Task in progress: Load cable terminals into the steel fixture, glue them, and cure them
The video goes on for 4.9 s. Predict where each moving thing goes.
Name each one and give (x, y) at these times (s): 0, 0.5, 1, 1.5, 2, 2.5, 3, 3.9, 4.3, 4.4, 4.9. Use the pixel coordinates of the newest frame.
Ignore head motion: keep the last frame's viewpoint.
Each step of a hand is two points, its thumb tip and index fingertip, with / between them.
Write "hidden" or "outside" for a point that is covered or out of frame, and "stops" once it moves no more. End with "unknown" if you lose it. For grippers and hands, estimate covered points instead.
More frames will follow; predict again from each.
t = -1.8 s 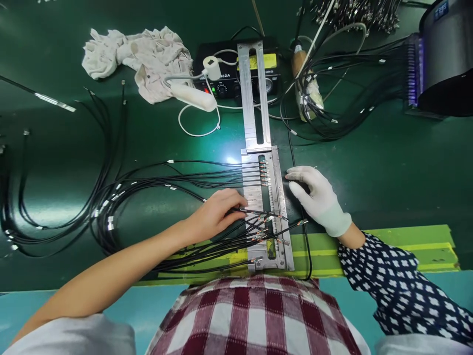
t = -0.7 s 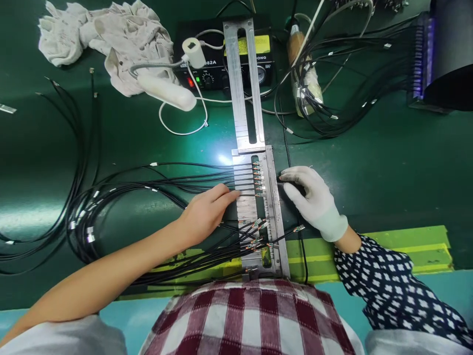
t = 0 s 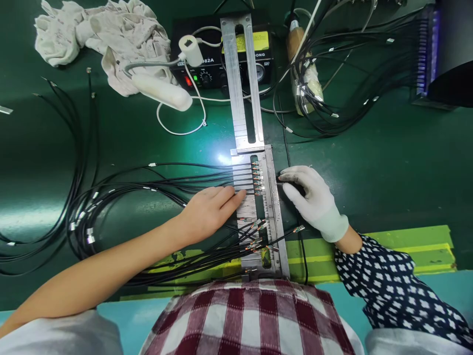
black cable with metal terminal: hidden hidden hidden (228, 221) (221, 220) (200, 214) (211, 209) (234, 201) stops
left hand: (231, 203)/(244, 194) (228, 202)/(243, 196) (228, 210)/(244, 195) (229, 223)/(231, 220) (218, 221)/(221, 220) (202, 231)/(203, 221) (204, 225)/(213, 217) (224, 208)/(238, 200) (226, 206)/(240, 200) (227, 206)/(242, 200) (222, 208)/(239, 200)
right hand: (284, 184)/(279, 181) (284, 184)/(279, 181) (285, 183)/(279, 182) (267, 230)/(256, 225) (258, 235)/(259, 217) (238, 245)/(250, 245) (252, 238)/(256, 239) (286, 183)/(280, 185) (285, 183)/(279, 186) (286, 186)/(280, 188) (285, 195)/(281, 198)

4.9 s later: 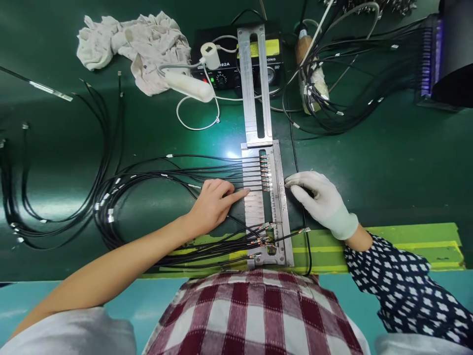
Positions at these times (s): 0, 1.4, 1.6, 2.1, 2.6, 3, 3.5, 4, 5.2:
bunch of black cables with metal terminals: (104, 220) (104, 220) (104, 220) (105, 223) (110, 219) (106, 194) stops
black cable with metal terminal: hidden hidden hidden hidden hidden hidden (234, 205) (248, 196) (250, 194)
left hand: (232, 197)/(248, 190) (232, 202)/(247, 196) (235, 203)/(247, 196) (240, 228)/(245, 213) (218, 246)/(214, 235) (199, 222)/(204, 220) (233, 207)/(237, 203) (239, 204)/(252, 197) (237, 200)/(254, 194)
right hand: (292, 185)/(287, 189) (291, 184)/(287, 188) (291, 184)/(287, 189) (275, 194)/(276, 181) (276, 190)/(278, 177) (279, 259)/(280, 259) (292, 172)/(288, 175) stops

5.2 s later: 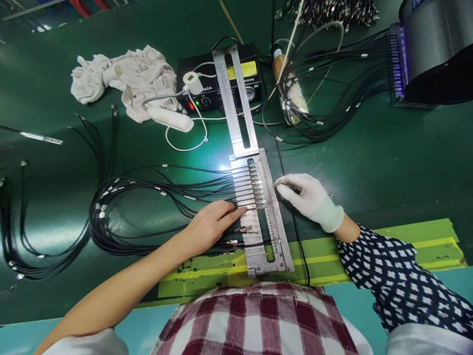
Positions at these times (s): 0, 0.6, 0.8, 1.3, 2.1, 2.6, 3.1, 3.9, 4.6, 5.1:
black cable with metal terminal: hidden hidden hidden hidden (224, 240) (242, 216) (244, 214) (239, 216) hidden hidden
left hand: (229, 217)/(246, 209) (228, 215)/(246, 207) (230, 216)/(246, 207) (232, 220)/(247, 210) (226, 240)/(228, 241) (235, 220)/(250, 215) (236, 220)/(251, 214) (230, 231)/(240, 221) (250, 225)/(254, 223) (252, 219)/(258, 220)
right hand: (278, 186)/(275, 187) (279, 186)/(275, 188) (279, 186)/(274, 189) (279, 186)/(275, 188) (282, 193)/(278, 193) (281, 193)/(277, 194) (280, 193)/(276, 194) (282, 197)/(278, 197) stops

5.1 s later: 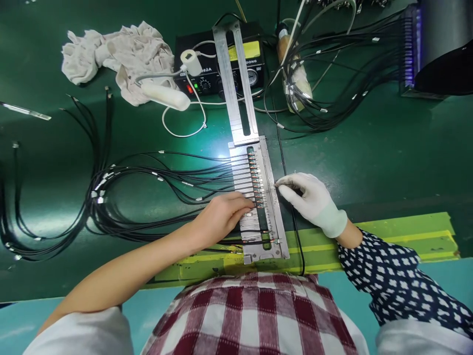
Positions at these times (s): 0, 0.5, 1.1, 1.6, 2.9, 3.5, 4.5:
black cable with metal terminal: hidden hidden (224, 214) (243, 214) (242, 212) (241, 213) (229, 218)
left hand: (250, 207)/(256, 209) (236, 214)/(252, 207) (222, 218)/(228, 216) (234, 220)/(248, 215) (233, 237)/(251, 218) (234, 235)/(248, 213) (210, 224)/(233, 217)
right hand: (280, 187)/(277, 187) (280, 186)/(277, 188) (281, 186)/(277, 187) (281, 186)/(277, 187) (280, 186)/(277, 187) (267, 196)/(267, 186) (275, 194)/(271, 184)

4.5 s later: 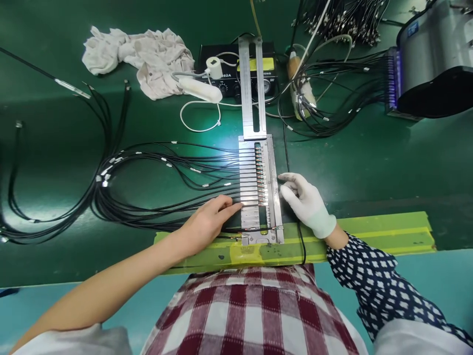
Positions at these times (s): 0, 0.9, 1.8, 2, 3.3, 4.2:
left hand: (221, 211)/(243, 205) (232, 226)/(237, 223) (240, 212)/(251, 210) (244, 211)/(254, 210) (250, 212)/(263, 209) (228, 226)/(235, 221)

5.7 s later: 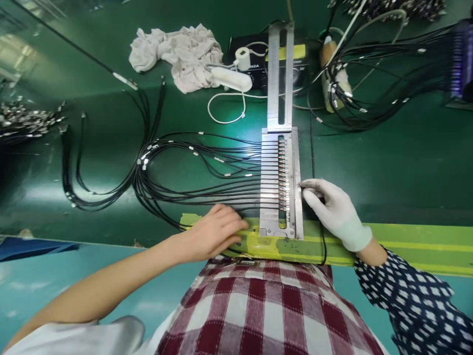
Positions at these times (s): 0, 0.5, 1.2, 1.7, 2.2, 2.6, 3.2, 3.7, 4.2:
black cable with metal terminal: (238, 225) (245, 207) (262, 211) (263, 213) hidden hidden hidden hidden hidden
black cable with metal terminal: hidden hidden hidden hidden (226, 253) (236, 209) (263, 218) (264, 217) (268, 218)
left hand: (238, 234)/(246, 226) (239, 209)/(243, 209) (250, 215)/(267, 212) (249, 219)/(266, 212) (232, 254)/(238, 248) (237, 213)/(241, 214) (256, 223)/(269, 220) (259, 224)/(272, 220) (262, 218)/(279, 215)

